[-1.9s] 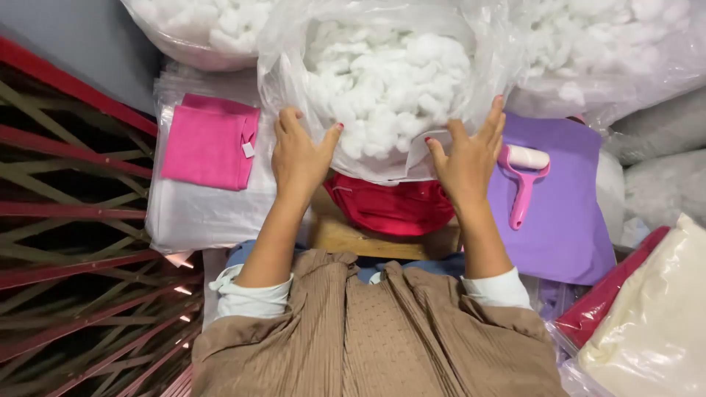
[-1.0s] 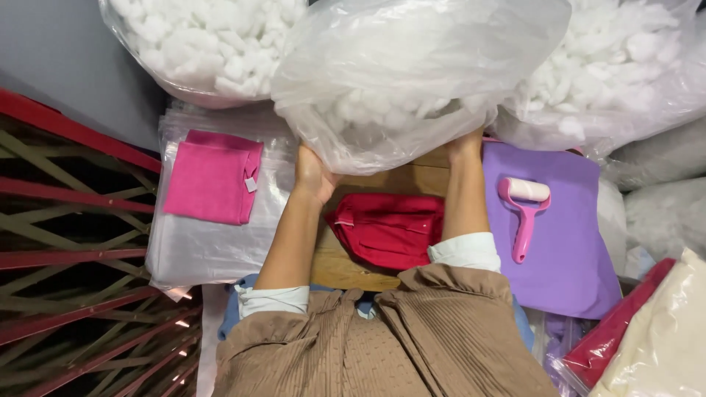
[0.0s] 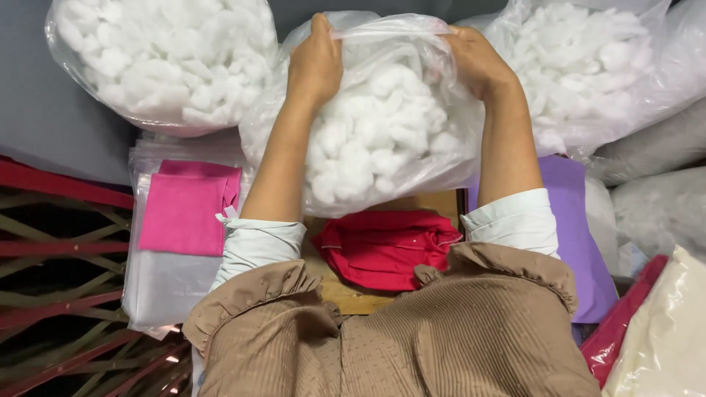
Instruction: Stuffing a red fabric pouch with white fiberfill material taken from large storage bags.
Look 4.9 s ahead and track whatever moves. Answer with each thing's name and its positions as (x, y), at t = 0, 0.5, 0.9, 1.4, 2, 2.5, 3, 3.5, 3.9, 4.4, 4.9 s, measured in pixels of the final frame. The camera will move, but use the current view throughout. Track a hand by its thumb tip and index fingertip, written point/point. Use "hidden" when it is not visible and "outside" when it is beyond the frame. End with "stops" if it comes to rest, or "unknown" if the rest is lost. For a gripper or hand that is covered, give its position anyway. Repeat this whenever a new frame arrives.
clear plastic bag of white fiberfill: (370, 116) (373, 119) (380, 109) (382, 109) (384, 88) (381, 103) (374, 96) (376, 97) (369, 107) stops
left hand: (332, 36)/(328, 39) (349, 48)/(321, 40) (288, 33)/(291, 15) unknown
right hand: (431, 47)/(435, 63) (435, 32)/(438, 32) (460, 78)/(453, 44) (493, 64)/(493, 43) (457, 154)/(450, 168) (431, 185)/(434, 170) (472, 98)/(483, 59) (475, 86)/(493, 46) (390, 116)/(383, 75) (426, 83)/(402, 61) (413, 93)/(411, 96)

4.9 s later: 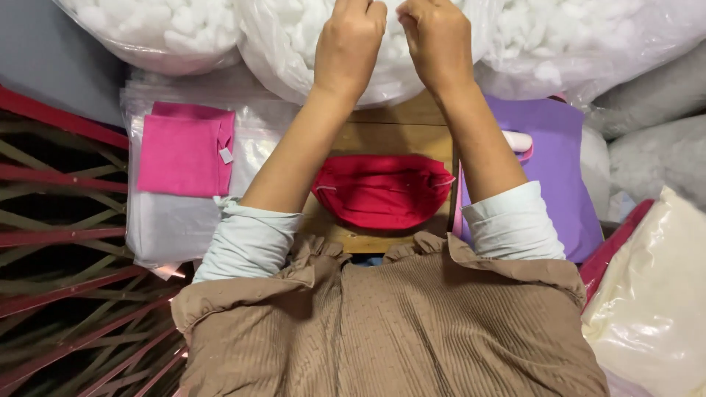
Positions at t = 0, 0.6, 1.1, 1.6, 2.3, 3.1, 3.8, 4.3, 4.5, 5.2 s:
handful of white fiberfill: (393, 15) (385, 198) (374, 195) (377, 198) (395, 186) (396, 190) (379, 193) (390, 188) (374, 189) (379, 196)
left hand: (371, 23)/(370, 21) (372, 202)/(380, 191) (361, 206)/(362, 197) (360, 194)/(363, 194) (368, 192)/(371, 181) (376, 196)/(378, 191) (348, 198)/(351, 189) (352, 199)/(352, 189) (343, 192)/(349, 177) (351, 189)/(360, 177)
right hand: (405, 21)/(403, 23) (409, 196)/(410, 188) (384, 208)/(375, 188) (403, 202)/(404, 179) (424, 177)/(422, 187) (417, 182)/(413, 189) (393, 201)/(389, 185) (368, 207)/(366, 205) (389, 208)/(388, 202) (385, 198)/(382, 190)

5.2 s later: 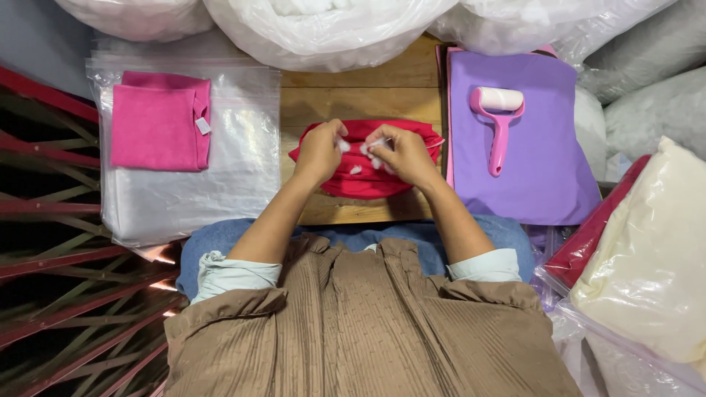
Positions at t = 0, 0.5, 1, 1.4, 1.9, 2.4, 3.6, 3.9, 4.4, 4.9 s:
handful of white fiberfill: hidden hidden hidden hidden hidden hidden hidden outside (372, 103) (367, 150)
left hand: (336, 148)/(345, 135) (349, 155)/(351, 144) (357, 149)/(358, 137) (345, 159)/(345, 154) (351, 157)/(350, 144) (369, 173)/(367, 155) outside outside (359, 114)/(360, 113) (351, 163)/(356, 134)
right hand: (371, 152)/(366, 143) (382, 147)/(376, 132) (370, 144)/(369, 135) (376, 140)/(377, 132) (400, 155)/(394, 145) (409, 140)/(413, 140) outside outside (389, 115)/(383, 98) (378, 147)/(375, 137)

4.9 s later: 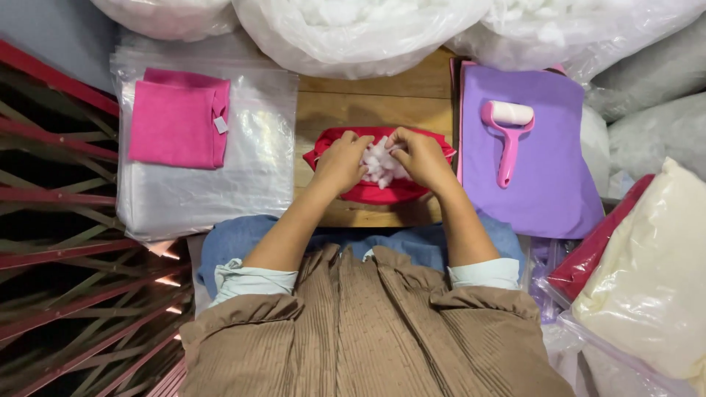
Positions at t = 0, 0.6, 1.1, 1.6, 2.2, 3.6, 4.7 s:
handful of white fiberfill: (381, 160) (394, 161) (395, 167) (390, 165) (384, 165) (389, 165) (383, 162)
left hand: (365, 172)/(370, 144) (359, 179)/(360, 160) (383, 170)/(392, 141) (372, 159)/(375, 149) (362, 163)/(367, 144) (388, 177)/(388, 162) (394, 48)/(406, 4)
right hand: (392, 158)/(389, 148) (415, 153)/(408, 141) (414, 149)/(403, 137) (406, 160)/(403, 139) (400, 166)/(397, 150) (402, 172)/(397, 156) (431, 49)/(428, 20)

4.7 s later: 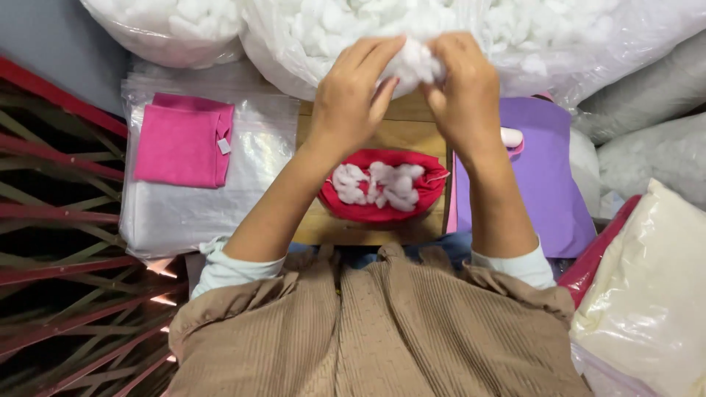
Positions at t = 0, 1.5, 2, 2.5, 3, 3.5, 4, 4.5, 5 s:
handful of white fiberfill: (413, 65) (376, 178) (383, 182) (386, 183) (392, 184) (388, 186) (379, 183) stops
left hand: (390, 79)/(401, 40) (361, 182)/(360, 175) (357, 201)/(361, 189) (378, 192)/(372, 174) (368, 179)/(370, 171) (365, 196)/(366, 190) (360, 186)/(367, 175) (354, 192)/(355, 178) (345, 188)/(346, 182)
right hand: (424, 79)/(421, 54) (375, 194)/(374, 164) (403, 181)/(397, 166) (396, 179)/(392, 167) (414, 185)/(412, 166) (410, 204)/(403, 185) (394, 186)/(392, 179) (371, 194)/(365, 187) (370, 195)/(364, 187)

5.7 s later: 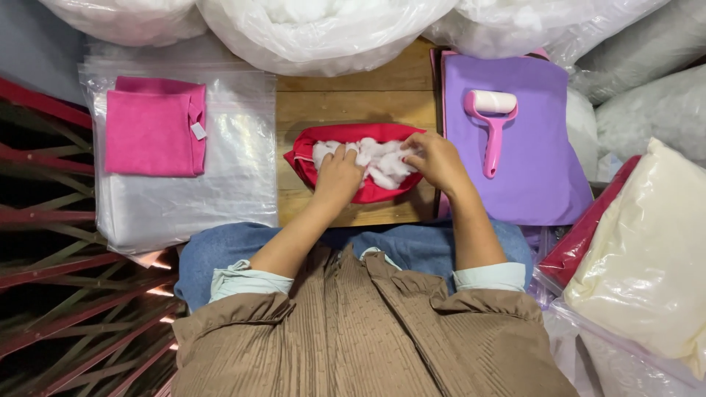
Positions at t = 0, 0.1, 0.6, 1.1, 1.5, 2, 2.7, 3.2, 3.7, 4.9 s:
handful of white fiberfill: hidden hidden hidden hidden hidden outside (359, 171) (351, 167) (372, 164) (364, 166)
left hand: (360, 170)/(359, 169) (359, 172)/(358, 167) (383, 193)/(375, 177) (373, 166)/(369, 152) (266, 1)/outside outside (340, 160)/(342, 156) (324, 166)/(327, 155) (357, 175)/(358, 158) (325, 177)/(328, 154)
right hand: (406, 160)/(404, 146) (410, 164)/(406, 145) (408, 173)/(402, 162) (398, 150)/(392, 129) (317, 15)/outside outside (365, 164)/(357, 153) (367, 177)/(353, 157) (392, 169)/(387, 146) (405, 181)/(394, 153)

